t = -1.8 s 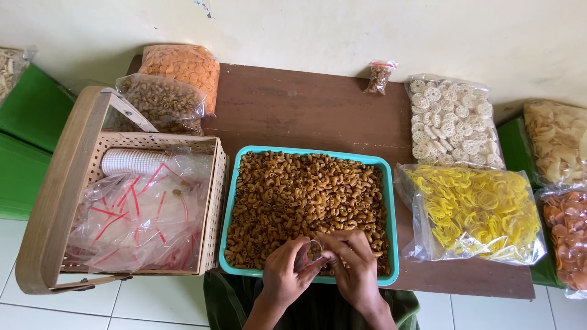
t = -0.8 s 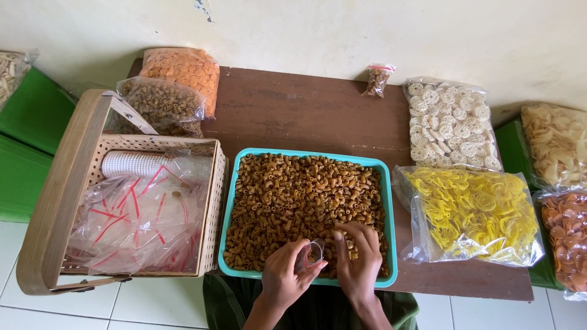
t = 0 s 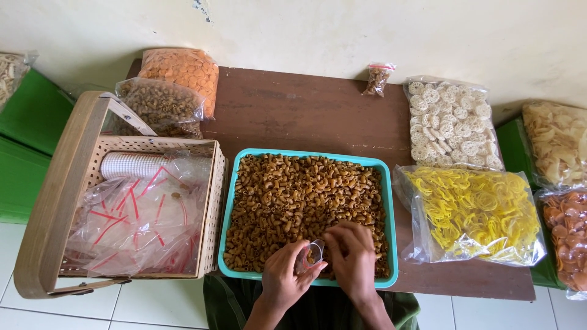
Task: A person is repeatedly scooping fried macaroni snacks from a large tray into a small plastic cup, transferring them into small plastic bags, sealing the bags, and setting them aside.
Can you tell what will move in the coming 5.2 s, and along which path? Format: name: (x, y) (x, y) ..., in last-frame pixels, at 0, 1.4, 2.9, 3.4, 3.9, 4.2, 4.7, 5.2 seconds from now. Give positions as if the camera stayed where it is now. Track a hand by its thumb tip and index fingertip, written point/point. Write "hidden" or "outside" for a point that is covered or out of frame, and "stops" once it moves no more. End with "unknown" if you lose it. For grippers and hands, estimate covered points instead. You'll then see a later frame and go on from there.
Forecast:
right hand: (326, 237)/(330, 229) (336, 231)/(339, 215) (322, 241)/(325, 229) (323, 252)/(321, 227) (321, 246)/(323, 234) (336, 232)/(339, 222) (334, 225)/(352, 204) (334, 232)/(336, 222)

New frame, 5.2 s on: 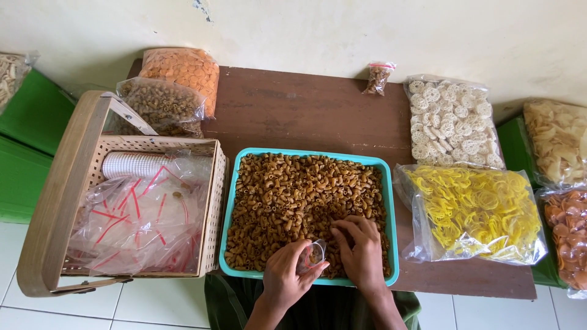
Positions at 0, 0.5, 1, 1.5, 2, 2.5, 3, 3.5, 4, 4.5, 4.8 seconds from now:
right hand: (334, 231)/(336, 221) (341, 253)/(338, 248) (312, 233)/(325, 224) (320, 235)/(328, 230) (334, 229)/(338, 209) (323, 237)/(326, 226) (329, 230)/(339, 207) (331, 235)/(330, 226) (321, 237)/(336, 211) (328, 236)/(330, 232) (325, 238)/(325, 232)

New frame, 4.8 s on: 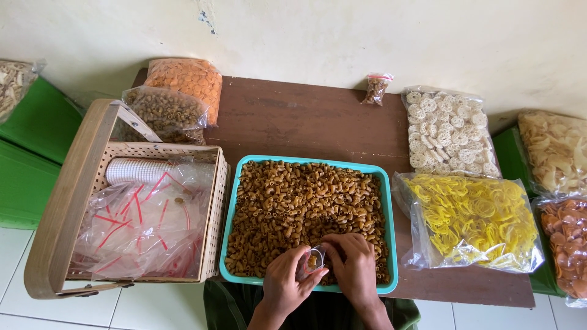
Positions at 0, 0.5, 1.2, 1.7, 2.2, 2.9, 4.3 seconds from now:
right hand: (324, 245)/(325, 239) (334, 235)/(338, 218) (326, 244)/(330, 238) (333, 239)/(333, 226) (322, 245)/(324, 239) stops

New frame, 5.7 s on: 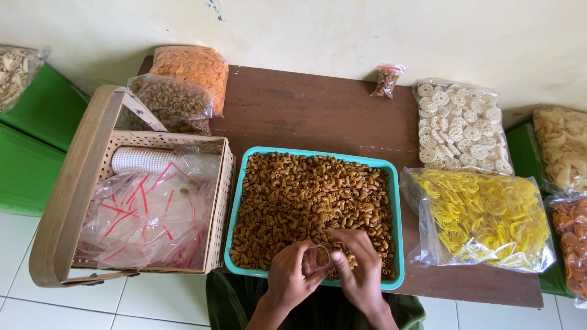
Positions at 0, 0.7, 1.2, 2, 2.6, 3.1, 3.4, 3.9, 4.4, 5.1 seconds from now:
small clear zip bag: (316, 259) (303, 245) (316, 251) (309, 241) (297, 242) (315, 242) (318, 243) (320, 245) stops
left hand: (335, 265)/(315, 249) (322, 248)/(308, 234) (337, 259)/(317, 239) (333, 240)/(314, 225) (317, 242)/(301, 230) (336, 241)/(317, 229) (340, 247)/(321, 230) (340, 248)/(320, 233) (338, 251)/(321, 234) (335, 250)/(319, 235)
right hand: (333, 255)/(330, 233) (332, 239)/(333, 234) (342, 233)/(351, 222) (361, 226)/(370, 214) (344, 242)/(354, 227) (354, 224)/(355, 220) (345, 230)/(343, 218) (348, 233)/(346, 227) (330, 243)/(332, 220) (343, 235)/(341, 230)

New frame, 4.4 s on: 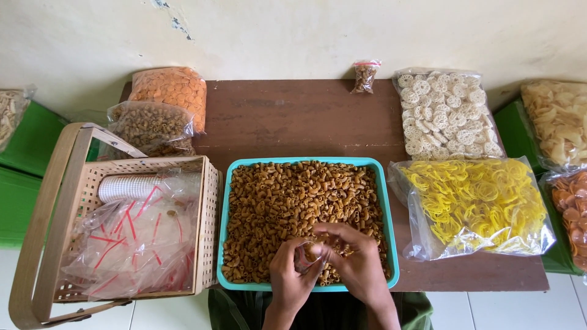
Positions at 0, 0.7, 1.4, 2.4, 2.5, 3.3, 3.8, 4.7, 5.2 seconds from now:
right hand: (313, 252)/(314, 228) (332, 239)/(331, 234) (327, 236)/(339, 219) (320, 246)/(316, 230) (329, 237)/(333, 222) (328, 231)/(322, 222) (324, 242)/(338, 220) (311, 249)/(306, 229) (320, 243)/(329, 223)

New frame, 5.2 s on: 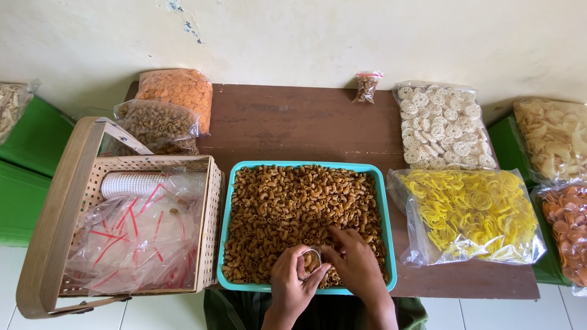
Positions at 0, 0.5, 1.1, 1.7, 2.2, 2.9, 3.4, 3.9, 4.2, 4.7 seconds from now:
left hand: (328, 266)/(310, 250) (329, 266)/(310, 250) (329, 265)/(312, 251) (327, 268)/(312, 249) (329, 265)/(311, 250) (326, 269)/(312, 248) (330, 267)/(311, 250) (335, 268)/(308, 243) (313, 260)/(295, 241) (304, 262)/(298, 244)
right hand: (321, 246)/(330, 226) (330, 232)/(331, 227) (317, 244)/(330, 221) (319, 242)/(317, 228) (320, 251)/(326, 229) (314, 259)/(310, 239) (317, 246)/(320, 241) (320, 246)/(326, 227) (304, 277)/(303, 254) (309, 263)/(307, 254)

